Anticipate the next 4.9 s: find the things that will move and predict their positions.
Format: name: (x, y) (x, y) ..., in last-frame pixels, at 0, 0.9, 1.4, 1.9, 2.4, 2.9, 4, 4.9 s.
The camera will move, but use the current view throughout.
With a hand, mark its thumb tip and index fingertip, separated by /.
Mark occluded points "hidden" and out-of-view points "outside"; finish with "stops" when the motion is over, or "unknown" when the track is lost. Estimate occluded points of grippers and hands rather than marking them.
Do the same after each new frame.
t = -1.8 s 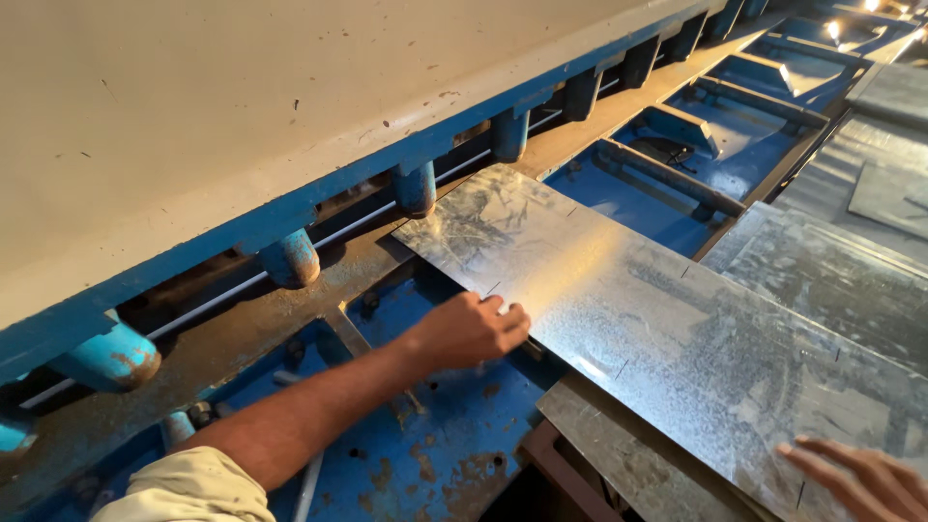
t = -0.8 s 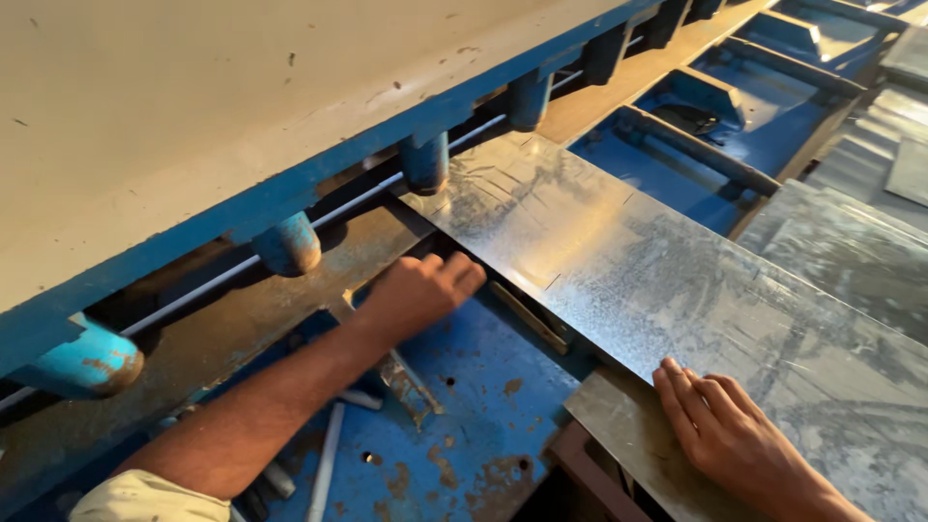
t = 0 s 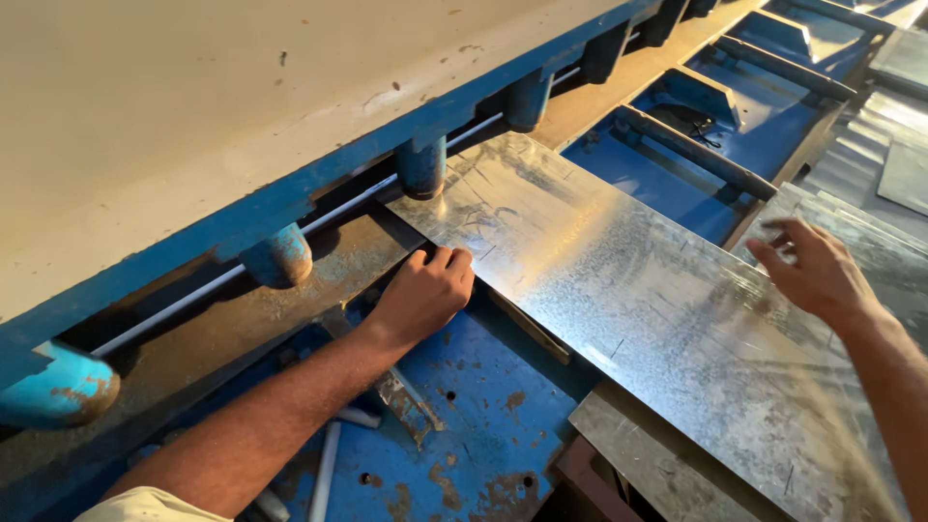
long galvanized metal sheet: (660, 304) (672, 310) (663, 318) (665, 318) (673, 309) (653, 302) (604, 302) (592, 296)
left hand: (451, 274)/(449, 267) (587, 353)/(584, 345) (483, 291)/(483, 286) (535, 338)/(536, 331) (478, 281)/(482, 279) (444, 241)/(440, 246) (425, 248)/(423, 224) (420, 245)/(419, 222)
right hand: (746, 246)/(760, 235) (786, 363)/(780, 314) (750, 417)/(743, 349) (707, 465)/(706, 389) (622, 376)/(623, 360) (561, 321)/(562, 310) (639, 223)/(650, 220) (636, 215)/(648, 238)

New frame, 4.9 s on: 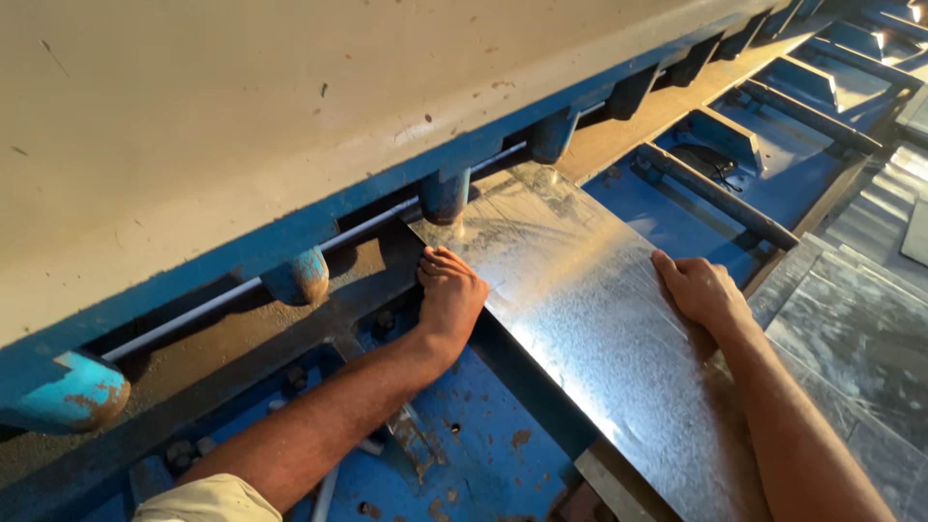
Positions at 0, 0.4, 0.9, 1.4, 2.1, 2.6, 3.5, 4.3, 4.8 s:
long galvanized metal sheet: (609, 331) (608, 318) (605, 326) (609, 312) (615, 319) (613, 319) (607, 319) (600, 311) (604, 309)

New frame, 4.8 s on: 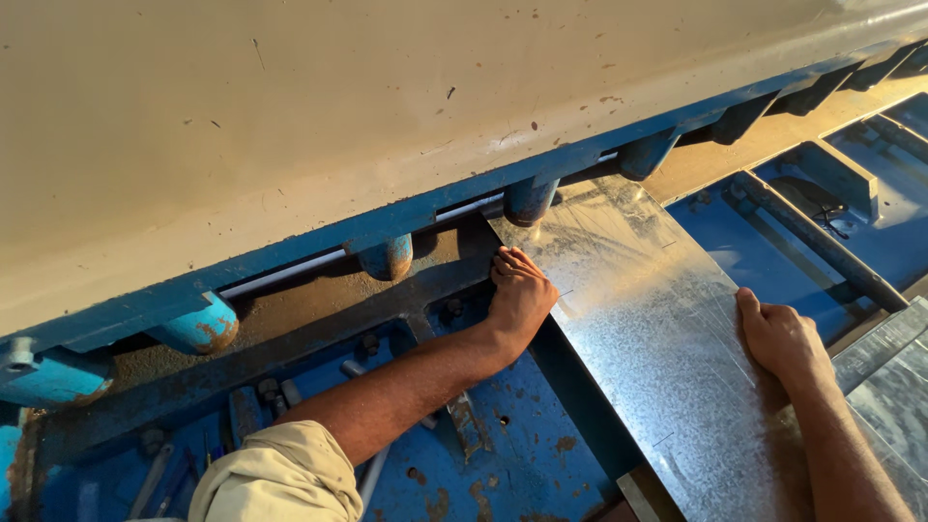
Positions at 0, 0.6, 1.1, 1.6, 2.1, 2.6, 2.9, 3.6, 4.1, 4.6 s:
long galvanized metal sheet: (670, 341) (671, 347) (671, 349) (674, 340) (674, 358) (675, 360) (684, 371) (689, 353) (668, 339) (676, 350)
left hand: (512, 272)/(514, 245) (510, 270)/(515, 246) (508, 269)/(512, 246) (571, 303)/(565, 303) (564, 314)/(572, 307) (562, 314)/(569, 309) (556, 322)/(568, 311) (585, 340)/(576, 337) (567, 298)/(571, 292) (555, 295)/(552, 289)
right hand: (742, 292)/(749, 316) (745, 292)/(747, 319) (744, 294)/(748, 320) (740, 292)/(745, 319) (743, 294)/(747, 321) (743, 292)/(747, 320) (746, 289)/(747, 317) (766, 295)/(774, 333) (708, 219)/(735, 222) (719, 283)/(724, 263)

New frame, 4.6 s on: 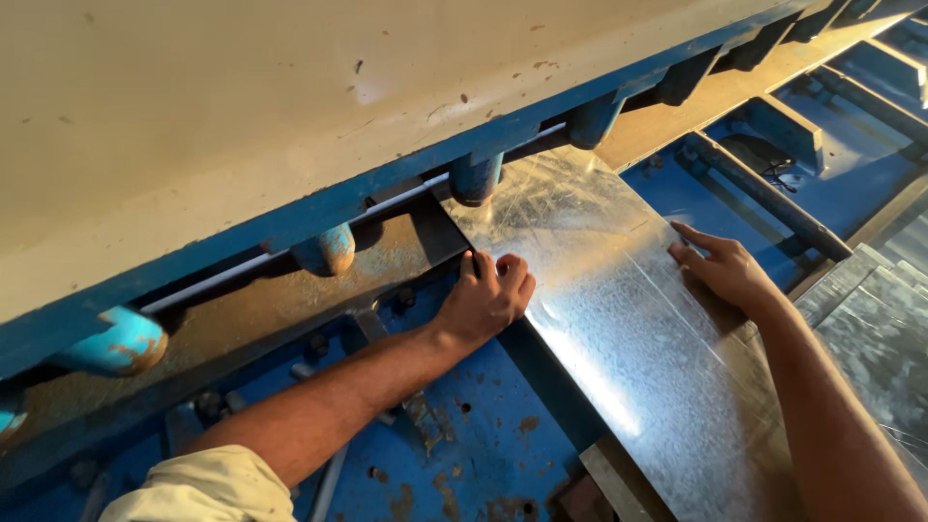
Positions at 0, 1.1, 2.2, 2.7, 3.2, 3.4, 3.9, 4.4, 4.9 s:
left hand: (509, 274)/(506, 268) (479, 254)/(478, 247) (480, 250)/(482, 255) (470, 243)/(483, 262) stops
right hand: (675, 247)/(680, 226) (664, 233)/(665, 215) (662, 235)/(665, 215) (665, 232)/(665, 214) (661, 234)/(662, 211) (658, 233)/(660, 211) (682, 226)/(685, 256) stops

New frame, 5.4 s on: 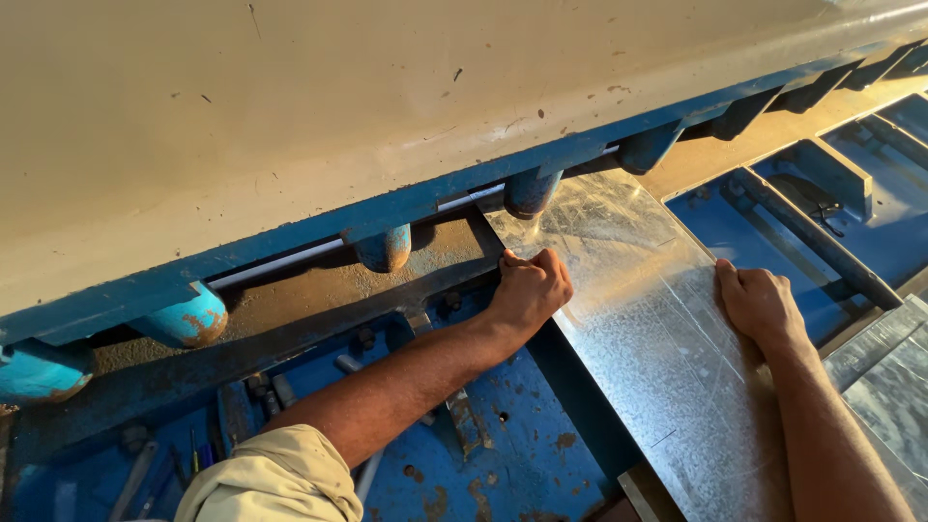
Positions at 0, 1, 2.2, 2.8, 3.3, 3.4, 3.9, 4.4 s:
long galvanized metal sheet: (664, 334) (667, 343) (672, 354) (673, 367) (674, 353) (670, 354) (677, 353) (662, 350)
left hand: (511, 258)/(529, 278) (509, 256)/(530, 282) (533, 264)/(531, 277) (543, 270)/(540, 276) (596, 353)/(608, 346) (595, 356)/(606, 351) (586, 344)/(584, 340) (555, 293)/(551, 292)
right hand: (722, 260)/(724, 289) (725, 259)/(728, 290) (730, 261)/(730, 289) (742, 273)/(753, 293) (734, 303)/(751, 332) (717, 287)/(738, 316) (738, 313)/(767, 276) (692, 264)/(701, 246)

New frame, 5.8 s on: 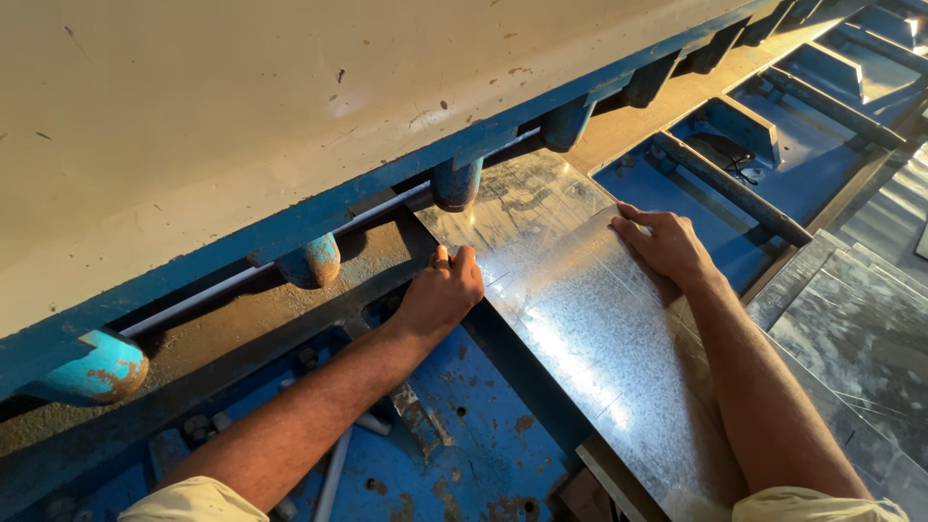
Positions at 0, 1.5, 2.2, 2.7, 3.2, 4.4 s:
long galvanized metal sheet: (603, 319) (591, 308) (600, 319) (596, 314) (600, 313) (620, 307)
left hand: (453, 261)/(448, 277) (445, 262)/(444, 279) (450, 261)/(449, 270) (439, 255)/(444, 271) (462, 272)/(454, 276) (514, 317)/(508, 314)
right hand: (616, 224)/(619, 209) (607, 225)/(612, 207) (613, 226)/(614, 212) (609, 226)/(614, 209) (608, 222)/(635, 184) (700, 272)/(714, 247)

